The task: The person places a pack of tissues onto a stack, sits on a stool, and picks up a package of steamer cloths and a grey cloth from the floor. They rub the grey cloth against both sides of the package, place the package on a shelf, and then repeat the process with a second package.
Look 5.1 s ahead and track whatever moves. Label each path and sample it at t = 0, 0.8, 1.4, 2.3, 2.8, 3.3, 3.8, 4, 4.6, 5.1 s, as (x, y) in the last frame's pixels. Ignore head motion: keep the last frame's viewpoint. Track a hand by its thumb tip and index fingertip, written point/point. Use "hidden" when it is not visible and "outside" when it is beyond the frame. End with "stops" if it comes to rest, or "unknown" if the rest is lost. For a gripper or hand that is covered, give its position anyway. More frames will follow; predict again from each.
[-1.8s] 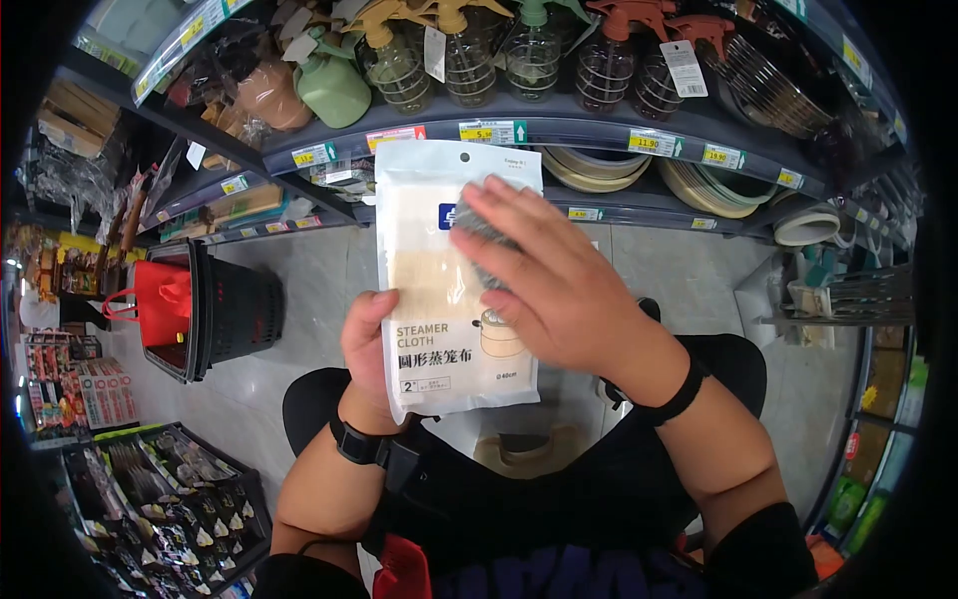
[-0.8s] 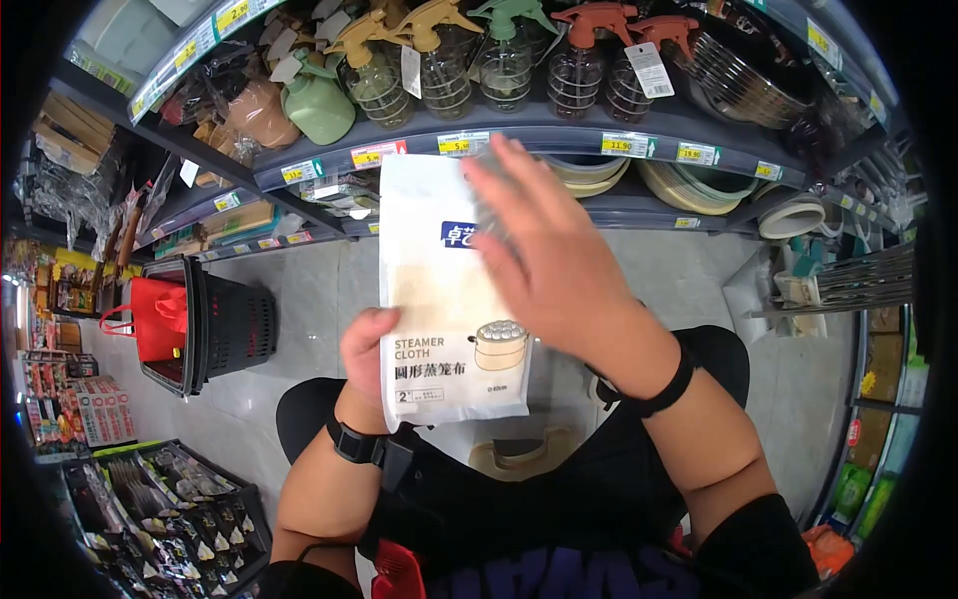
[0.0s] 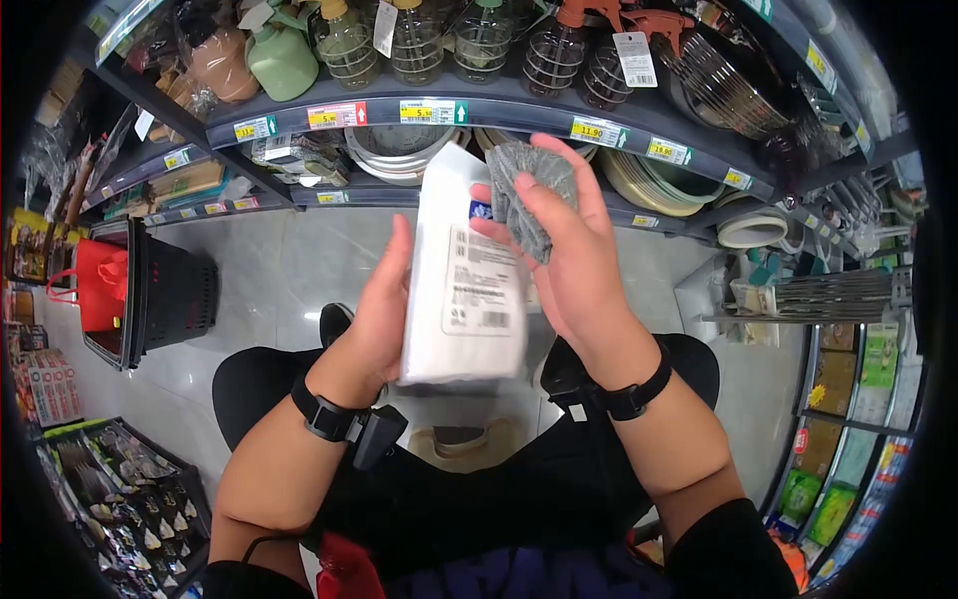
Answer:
white steamer cloth package: (465, 273) (461, 267) (463, 270) (445, 261) (444, 254) (444, 261) (430, 246) (416, 249) (412, 223) (432, 232)
grey striped cloth: (530, 195) (514, 200) (494, 207) (475, 252) (486, 243) (503, 200) (438, 229) (413, 251) (422, 236) (430, 222)
left hand: (393, 214)/(488, 229) (448, 280)/(489, 261) (453, 281)/(474, 258) (457, 260)/(461, 237) (454, 263)/(458, 238) (406, 231)/(457, 238) (343, 211)/(442, 198) (332, 215)/(426, 201) (313, 208)/(414, 197) (344, 210)/(440, 205)
right hand: (527, 175)/(532, 140) (529, 199)/(525, 147) (500, 238)/(500, 169) (501, 249)/(500, 182) (498, 221)/(495, 197) (535, 168)/(525, 154) (448, 302)/(420, 255) (423, 335)/(396, 286) unknown

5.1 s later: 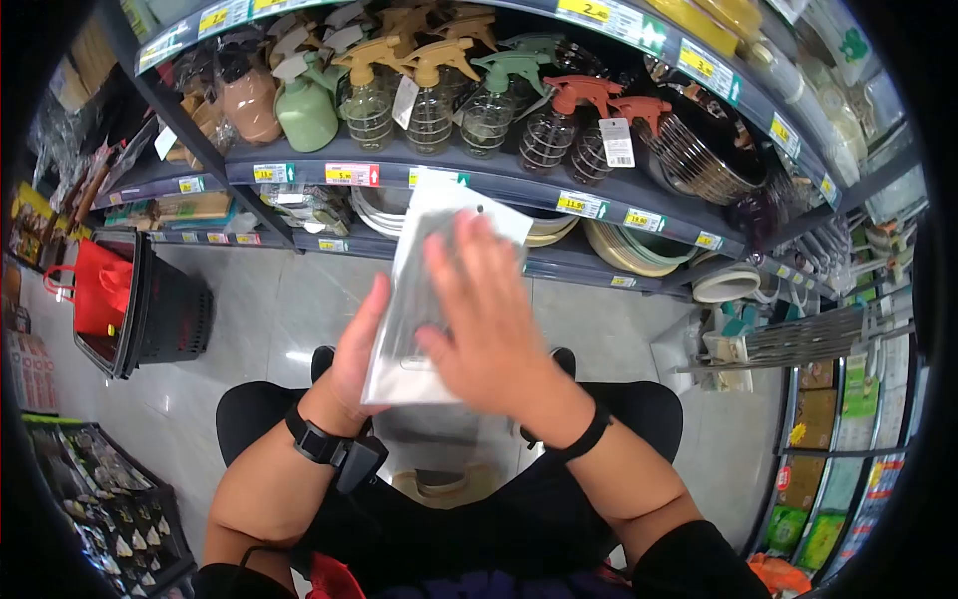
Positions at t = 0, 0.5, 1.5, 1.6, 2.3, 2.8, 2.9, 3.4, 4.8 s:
white steamer cloth package: (442, 294) (454, 294) (443, 307) (423, 292) (401, 306) (386, 303) (385, 304) (384, 303) (413, 274)
grey striped cloth: (445, 288) (463, 291) (436, 318) (414, 337) (515, 307) (520, 314) (519, 313) (520, 308) hidden
left hand: (373, 270)/(448, 271) (370, 266)/(450, 258) (375, 278)/(443, 266) (351, 266)/(425, 257) (385, 307)/(401, 282) (377, 304)/(385, 293) (374, 303)/(382, 294) (374, 301)/(383, 298) (400, 267)/(408, 247)
right hand: (420, 339)/(437, 245) (433, 350)/(444, 258) (421, 359)/(414, 279) (407, 387)/(386, 315) (528, 311)/(521, 293) (530, 316)/(524, 299) (530, 315)/(523, 297) (528, 309)/(523, 288) (475, 339)/(455, 290)

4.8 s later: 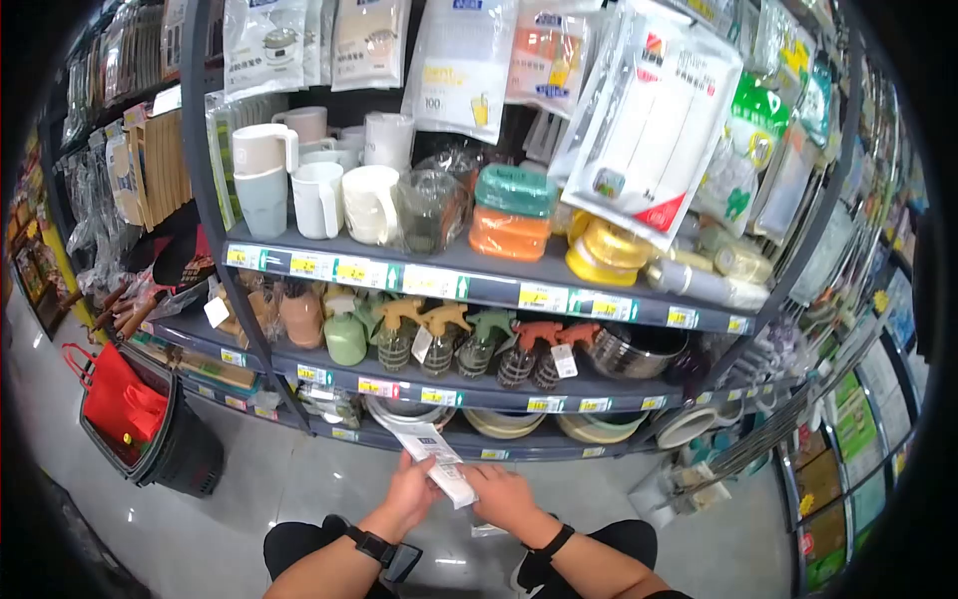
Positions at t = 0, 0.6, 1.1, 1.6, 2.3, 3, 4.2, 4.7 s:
white steamer cloth package: (434, 458) (427, 288) (339, 13) outside outside outside (341, 13) (285, 26)
left hand: (426, 454)/(429, 441) (450, 480)/(460, 468) (437, 459)/(447, 454) (433, 453)/(442, 448) (432, 455)/(442, 451) (432, 456)/(442, 453) (434, 452)/(443, 449) (438, 446)/(447, 448)
right hand: (477, 497)/(462, 467) (492, 364)/(487, 321) (362, 45)/(351, 42) (342, 24)/(338, 18) (329, 5)/outside (318, 10)/(325, 1) (347, 31)/(335, 45) (285, 110)/(318, 136)

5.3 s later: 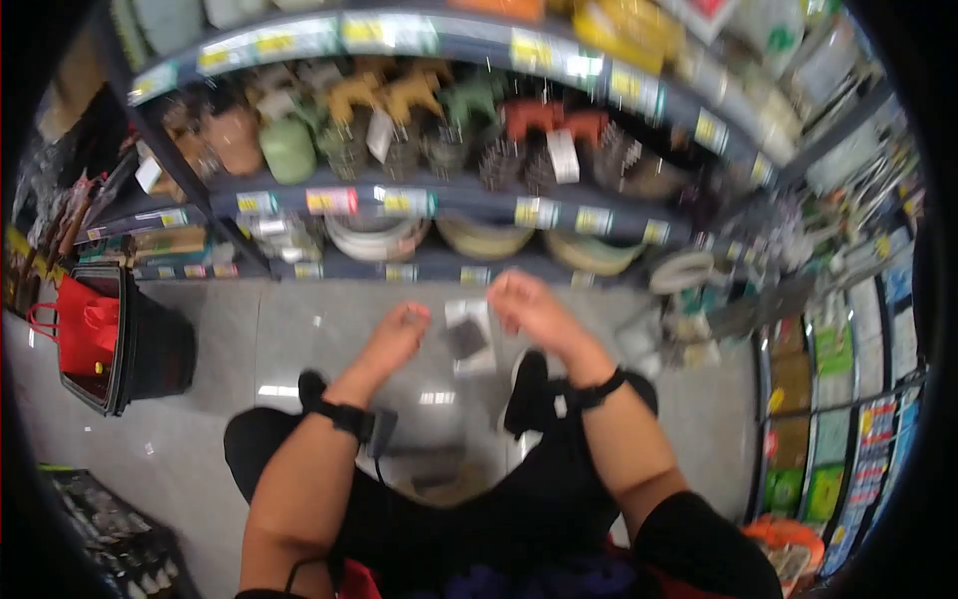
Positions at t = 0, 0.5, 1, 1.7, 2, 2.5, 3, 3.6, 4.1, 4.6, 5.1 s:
grey striped cloth: (467, 337) (467, 337) (467, 337) (468, 340) (469, 346) (476, 348) (436, 395) (383, 330) (409, 333) (435, 317) (428, 379)
white steamer cloth package: (470, 338) (470, 338) (470, 338) (476, 341) (478, 347) (490, 347) (450, 386) (400, 346) (426, 350) (433, 358) (436, 336)
left hand: (428, 317)/(429, 316) (459, 357)/(454, 352) (470, 329)/(474, 307) (471, 333)/(466, 305) (474, 334)/(469, 317) (480, 339)/(480, 326) (428, 361)/(432, 341) (332, 299)/(395, 292) (357, 303)/(422, 295) (372, 306)/(437, 302) (365, 287)/(436, 286)
right hand: (490, 293)/(494, 300) (598, 251)/(599, 266) (614, 255)/(613, 270) (595, 256)/(592, 267) (596, 259)/(593, 270) (539, 322)/(544, 300) (454, 365)/(448, 347) (424, 315)/(431, 284) (421, 367)/(410, 307) (461, 349)/(434, 304) (435, 424)/(404, 393)

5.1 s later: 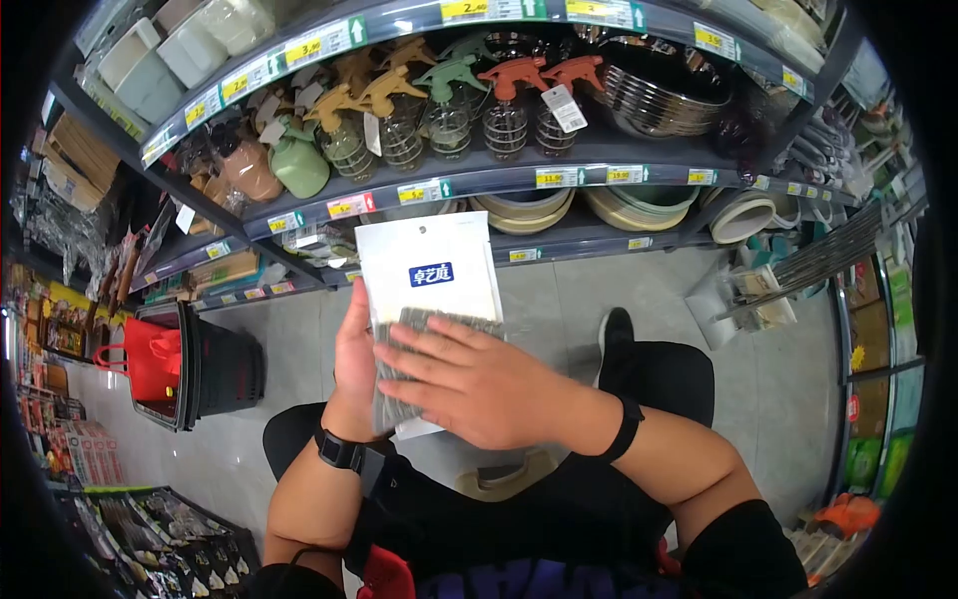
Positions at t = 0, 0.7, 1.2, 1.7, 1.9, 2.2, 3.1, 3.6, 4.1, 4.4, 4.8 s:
grey striped cloth: (427, 367) (471, 305) (506, 267) (500, 274) (498, 276) (494, 281) (476, 308) (480, 272) (474, 297) (477, 298) (558, 236)
white steamer cloth package: (434, 322) (487, 292) (512, 318) (508, 324) (506, 325) (503, 326) (489, 311) (510, 331) (475, 294) (483, 301) (458, 269)
left hand: (353, 281)/(426, 270) (427, 246)/(483, 242) (455, 264)/(510, 260) (453, 269)/(512, 265) (452, 270)/(510, 267) (447, 273)/(503, 267) (429, 268)/(488, 262) (453, 284)/(506, 282) (403, 260)/(482, 256) (429, 257)/(487, 252) (385, 238)/(453, 226)
right hand: (429, 414)/(389, 382) (471, 351)/(453, 285) (517, 282)/(516, 235) unknown

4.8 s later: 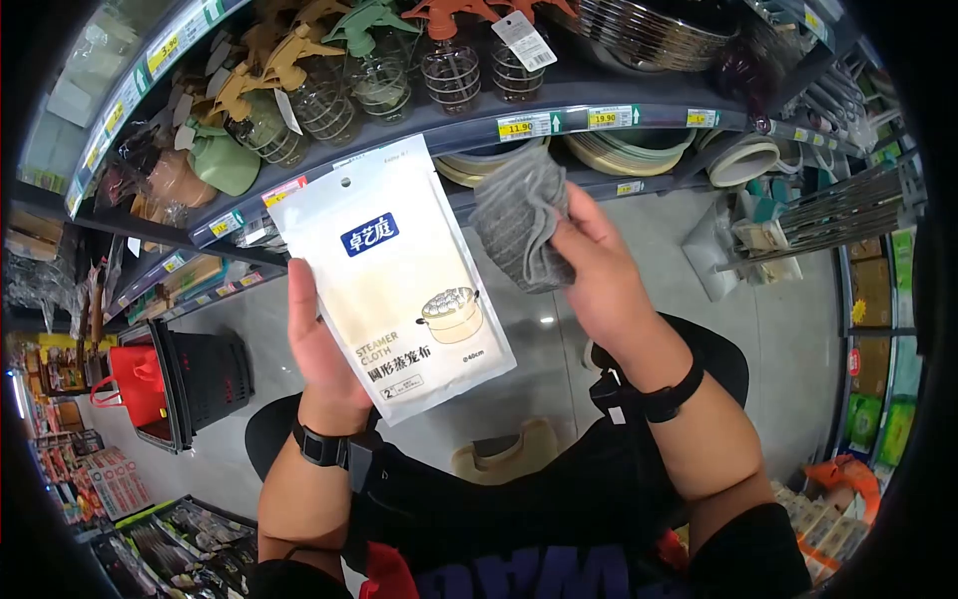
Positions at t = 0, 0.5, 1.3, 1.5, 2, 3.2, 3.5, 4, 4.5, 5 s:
grey striped cloth: (524, 220) (543, 218) (541, 222) (549, 218) (583, 186) (414, 356) (423, 342) (509, 291) (510, 275) (509, 274)
white steamer cloth package: (394, 280) (396, 287) (411, 292) (414, 294) (428, 301) (399, 302) (340, 271) (361, 282) (377, 266) (371, 291)
left hand: (294, 260)/(383, 222) (299, 266)/(388, 230) (315, 264)/(408, 233) (317, 264)/(413, 237) (336, 266)/(432, 245) (313, 271)/(396, 244) (249, 265)/(324, 212) (266, 261)/(347, 218) (312, 262)/(354, 231) (311, 259)/(343, 231)
right hand: (547, 216)/(519, 181) (602, 174)/(540, 168) (559, 212)/(533, 190) (573, 204)/(546, 187) (597, 214)/(577, 172) (450, 414)/(373, 370) (454, 391)/(405, 340) (544, 228)/(489, 236) (514, 245)/(485, 244) (514, 250)/(493, 236)

